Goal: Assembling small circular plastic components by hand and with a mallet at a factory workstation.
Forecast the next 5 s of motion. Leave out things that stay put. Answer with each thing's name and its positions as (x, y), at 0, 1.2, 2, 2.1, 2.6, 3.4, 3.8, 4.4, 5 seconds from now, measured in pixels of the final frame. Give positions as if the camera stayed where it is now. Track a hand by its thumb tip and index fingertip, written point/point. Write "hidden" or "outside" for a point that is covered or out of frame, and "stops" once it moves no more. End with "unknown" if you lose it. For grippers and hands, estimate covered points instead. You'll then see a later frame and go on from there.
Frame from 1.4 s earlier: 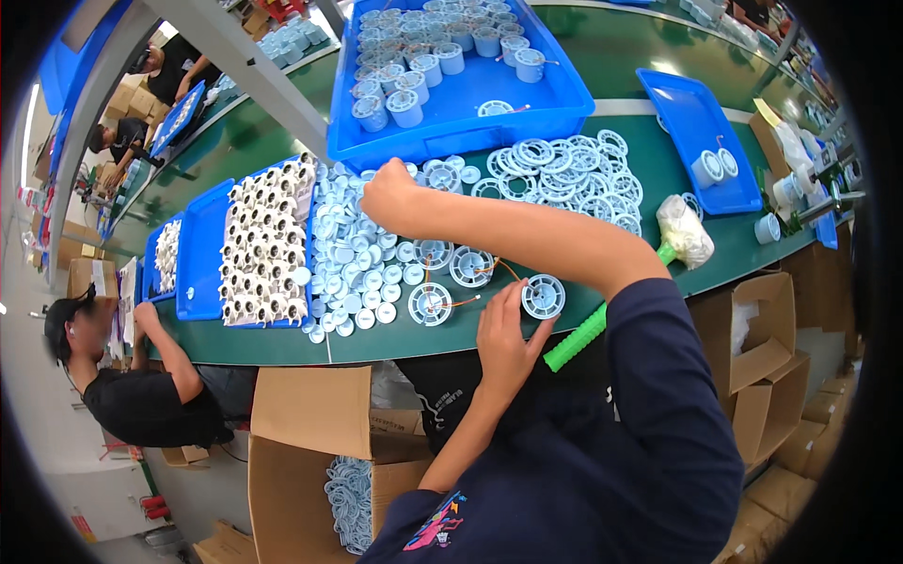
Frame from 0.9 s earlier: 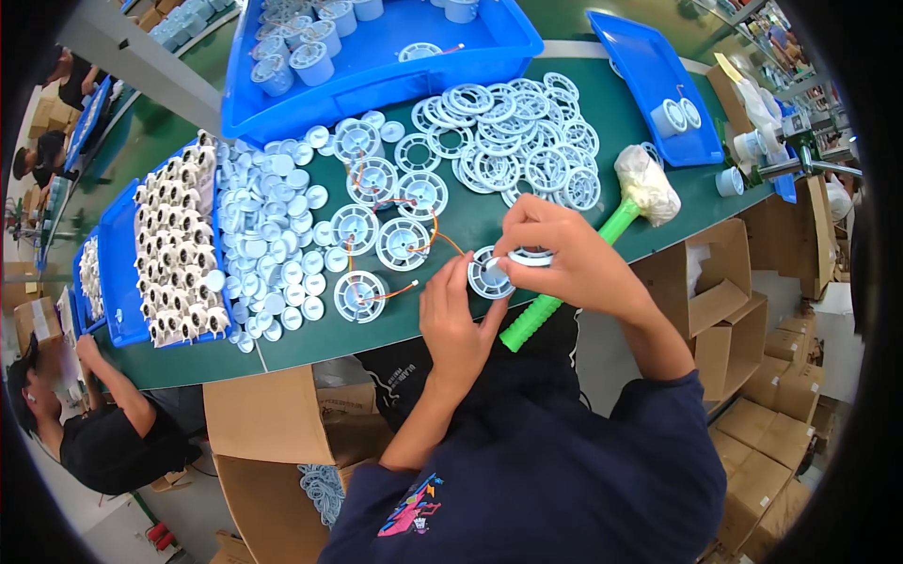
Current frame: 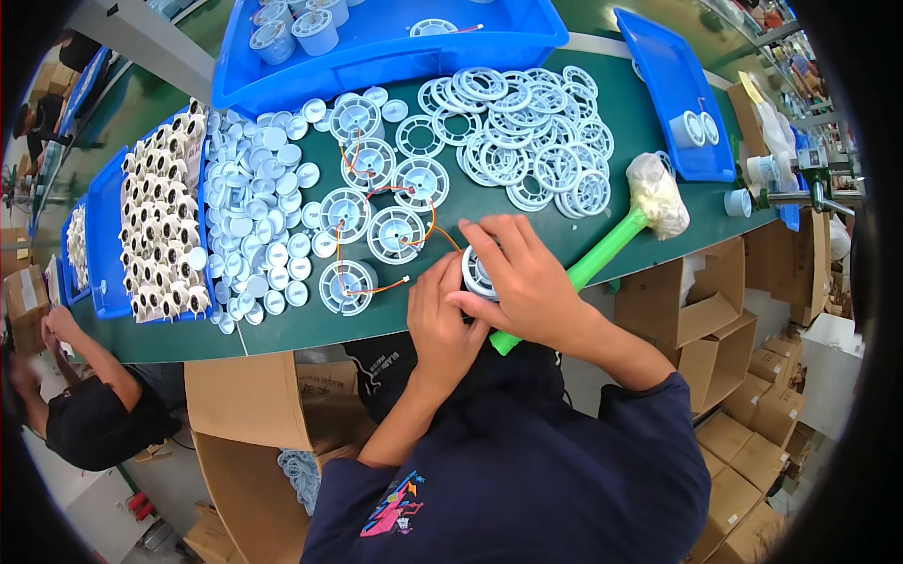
green-handled mallet with wrapped head: (610, 247) (610, 247) (610, 247) (610, 247) (610, 247) (610, 247) (615, 246) (616, 274) (613, 229)
light blue wired housing: (481, 274) (493, 275) (489, 283) (488, 284) (495, 279) (497, 276) (496, 277) (514, 261) (516, 255)
light blue spoked ring: (478, 272) (493, 275) (488, 282) (487, 285) (493, 280) (496, 276) (495, 276) (513, 262) (516, 256)
small light blue round cap: hidden (496, 274) (491, 281) (489, 283) (495, 279) (496, 276) (495, 277) (515, 262) (517, 256)
left hand: (490, 294)/(462, 252) (484, 304)/(465, 253) (486, 306)/(463, 254) (483, 307)/(462, 255) (493, 307)/(469, 253) (501, 305)/(469, 249) (509, 306)/(479, 251) (521, 295)/(498, 233) (524, 284)/(478, 212)
right hand: (456, 298)/(466, 228) (486, 309)/(468, 238) (483, 316)/(457, 254) (481, 317)/(457, 257) (493, 314)/(476, 251) (517, 296)/(519, 222) (610, 234)/(657, 208) (592, 300)/(591, 265) (611, 258)/(607, 234)

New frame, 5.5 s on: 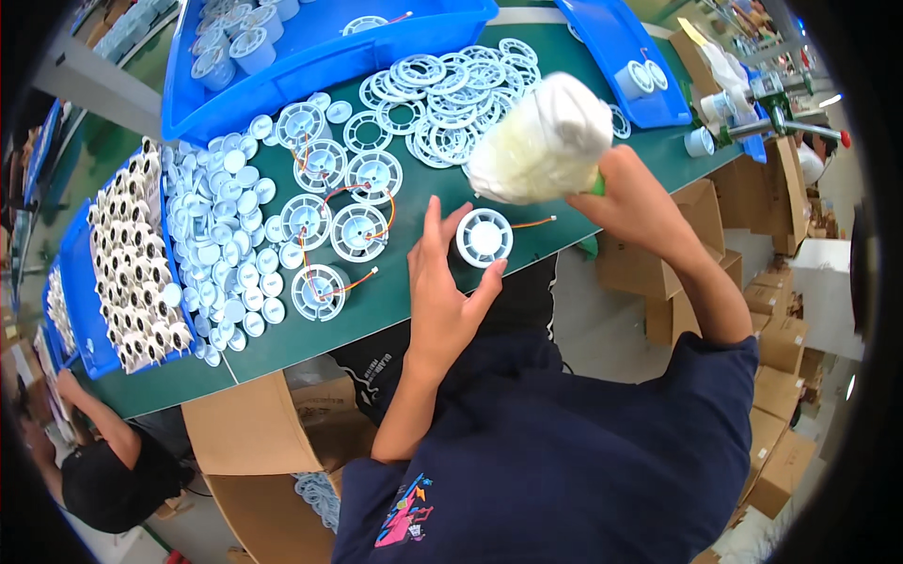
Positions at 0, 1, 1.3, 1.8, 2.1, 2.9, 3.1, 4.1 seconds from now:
green-handled mallet with wrapped head: (564, 158) (597, 134) stops
light blue wired housing: (484, 238) (453, 245) (586, 72) (631, 58) stops
light blue wired housing: (358, 233) (358, 233) (358, 233) (375, 233) (391, 240) (442, 263) stops
light blue spoked ring: (484, 237) (460, 243) hidden hidden hidden hidden hidden hidden
small light blue round cap: (339, 111) (339, 111) (339, 111) (339, 111) (339, 111) (327, 96) (443, 136) (444, 271)
left hand: (496, 265)/(432, 198) (406, 296)/(377, 271) (399, 303)/(348, 279) (423, 259)/(331, 252) (435, 252)/(353, 230) (454, 278)/(441, 233) (466, 286)/(450, 229) (480, 283)/(432, 227)
right hand: (567, 196)/(556, 173) (468, 267)/(460, 208) (569, 100)/(600, 49) (557, 80)/(556, 62) (364, 122)/(347, 112) (357, 108)/(344, 88) (456, 136)/(433, 125) (473, 148)/(476, 136)

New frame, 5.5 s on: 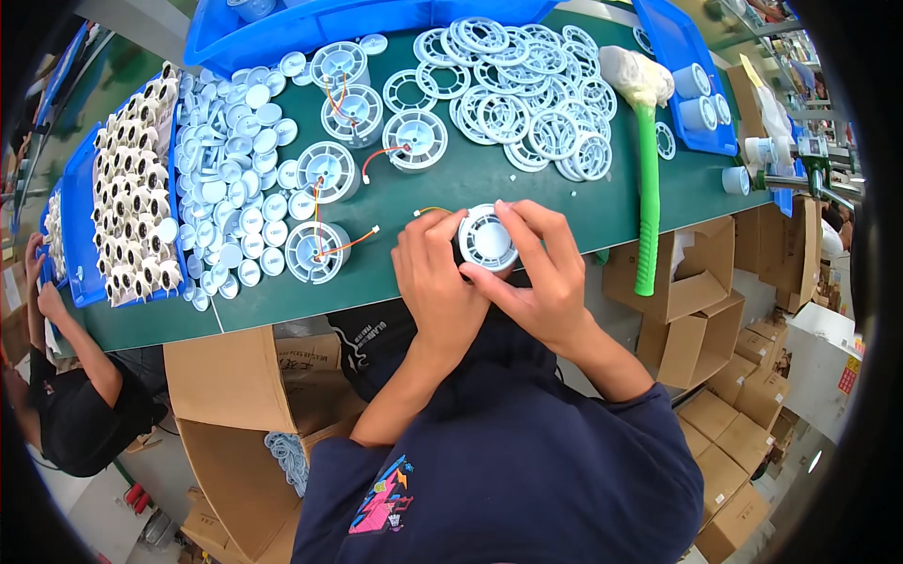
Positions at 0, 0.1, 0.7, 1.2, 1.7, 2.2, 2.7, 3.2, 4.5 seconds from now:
green-handled mallet with wrapped head: (648, 152) (648, 152) (648, 152) (656, 139) (596, 232) (568, 169) (578, 300) (605, 200) (655, 170)
light blue wired housing: (488, 240) (489, 237) (489, 237) (490, 237) (492, 236) (491, 239) (484, 236) (490, 236) (704, 118)
light blue wired housing: (413, 141) (413, 141) (413, 141) (413, 141) (413, 141) (413, 141) (413, 141) (413, 141) (436, 148)
left hand: (501, 249)/(462, 213) (503, 249)/(463, 213) (513, 261)/(462, 208) (503, 266)/(468, 209) (499, 266)/(466, 206) (503, 254)/(457, 202) (506, 255)/(443, 190) (488, 260)/(461, 205) (462, 162)/(412, 121)
right hand: (469, 265)/(501, 210) (466, 262)/(502, 208) (566, 188)/(614, 150) (652, 165)/(665, 145) (580, 250)/(577, 211) (557, 186)/(555, 147) (563, 288)/(575, 266) (597, 220)/(600, 193) (701, 117)/(729, 116)

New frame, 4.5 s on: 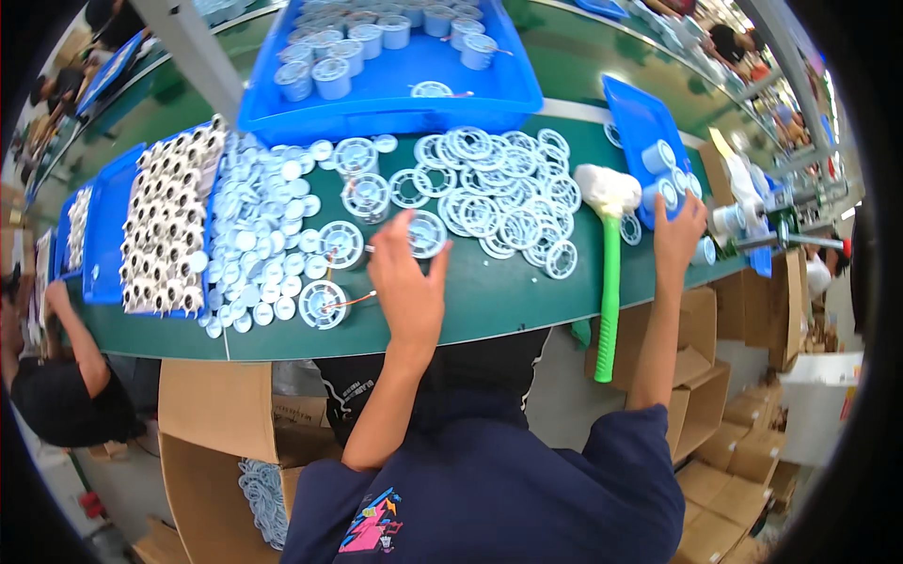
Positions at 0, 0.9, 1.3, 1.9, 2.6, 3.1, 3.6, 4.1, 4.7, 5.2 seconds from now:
green-handled mallet with wrapped head: (611, 254) (611, 254) (611, 254) (611, 254) (611, 254) (611, 254) (610, 247) (641, 276) (566, 274) (541, 275)
light blue wired housing: (423, 234) (459, 279) (455, 286) (457, 286) (457, 286) (458, 286) (462, 284) (459, 286) (459, 285) (451, 294)
light blue spoked ring: hidden hidden hidden (478, 248) (460, 286) (462, 285) (466, 284) (464, 286) (465, 284) (459, 296)
small light blue round cap: (384, 142) (447, 168) (457, 275) (465, 275) (462, 286) (462, 285) (465, 284) (463, 286) (465, 284) (459, 297)
left hand: (445, 246)/(407, 210) (462, 305)/(450, 257) (462, 309)/(439, 261) (466, 306)/(441, 261) (463, 314)/(444, 261) (466, 317)/(443, 260) (479, 315)/(450, 262) (479, 314)/(447, 265) (481, 312)/(445, 262) (477, 319)/(445, 260)
right hand: (662, 196)/(689, 190) (451, 179)/(448, 163) (467, 265)/(464, 245) (478, 278)/(485, 222) (473, 316)/(448, 261) (476, 317)/(452, 260) (596, 243)/(623, 209) (624, 266)/(638, 250) (561, 292)/(563, 264) (550, 284)/(539, 256)

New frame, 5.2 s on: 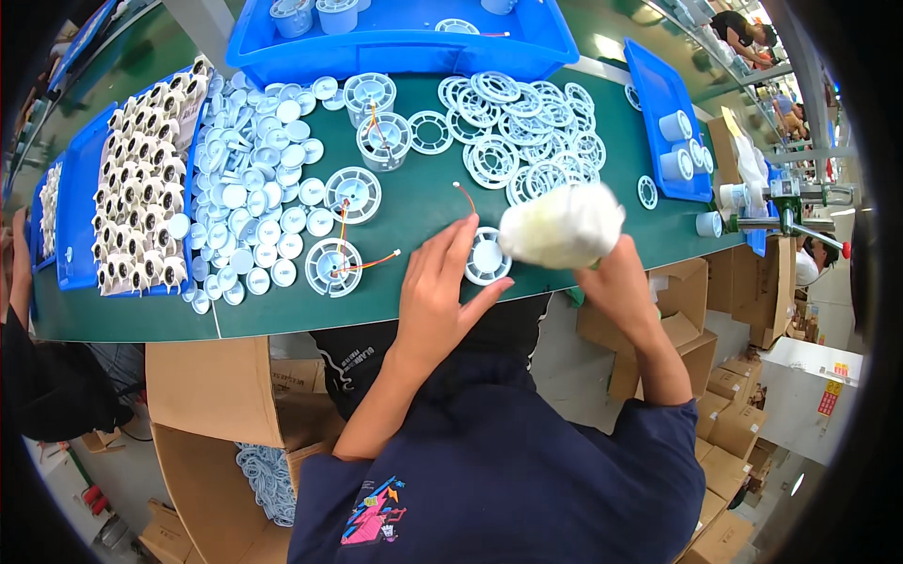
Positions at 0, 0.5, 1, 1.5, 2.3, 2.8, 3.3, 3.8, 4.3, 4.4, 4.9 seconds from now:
green-handled mallet with wrapped head: (571, 237) (552, 225) (563, 318) (627, 238) (625, 203) stops
light blue wired housing: (485, 255) (479, 271) (481, 250) (473, 259) (554, 235) (696, 177) (693, 176) stops
light blue wired housing: (333, 266) (333, 266) (333, 266) (333, 266) (333, 266) (333, 266) (369, 287) (387, 300) (397, 309) (403, 309) (406, 319)
light blue spoked ring: (429, 133) (429, 133) (429, 133) (429, 133) (429, 133) (429, 133) (429, 133) (426, 128) (459, 212) stops
left hand: (500, 280)/(473, 216) (487, 278)/(433, 205) (486, 279)/(435, 205) (480, 284)/(461, 234) (444, 343)/(398, 295) (359, 301)/(304, 259) (389, 313)/(354, 281) (413, 305)/(383, 283) (414, 327)/(410, 295) stops
right hand: (579, 246)/(571, 216) (553, 213)/(541, 190) (558, 298)/(564, 277) (609, 245)/(624, 219) (552, 266)/(575, 196) (687, 173)/(707, 165) (650, 169)/(654, 149) (433, 152)/(433, 145) (476, 208)/(480, 196) (461, 207)/(461, 189) (303, 260)/(284, 247)

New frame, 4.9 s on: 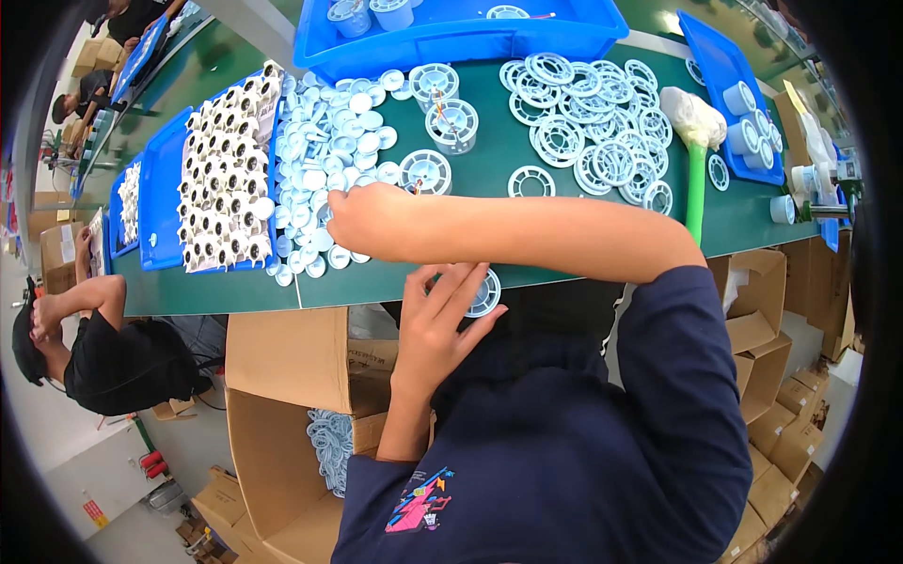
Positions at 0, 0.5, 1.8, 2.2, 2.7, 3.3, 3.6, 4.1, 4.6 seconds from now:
green-handled mallet with wrapped head: (697, 180) (697, 180) (697, 180) (697, 180) (697, 180) (697, 180) (702, 179) (642, 244) (648, 185)
light blue wired housing: (476, 292) (483, 292) (496, 255) (492, 255) (490, 255) (511, 248) (543, 231) stops
light blue spoked ring: (531, 185) (531, 185) (537, 201) (496, 255) (494, 254) (515, 246) (546, 231) stops
small light blue round cap: hidden hidden (502, 250) (505, 256) (501, 254) (516, 247) (549, 231) stops
left hand: (490, 310)/(484, 266) (503, 311)/(477, 256) (517, 276)/(482, 224) (512, 280)/(485, 225) (517, 276)/(480, 220) (538, 266)/(491, 216) (565, 258)/(531, 201) (567, 258)/(533, 198) (562, 255)/(524, 195)
right hand: (385, 238)/(367, 227) (359, 237)/(347, 216) (537, 234)/(542, 183) (515, 288)/(493, 231) (507, 286)/(494, 228) (640, 179)/(666, 149) (695, 192)/(715, 173) (641, 263)/(649, 225) (645, 207)/(649, 190)

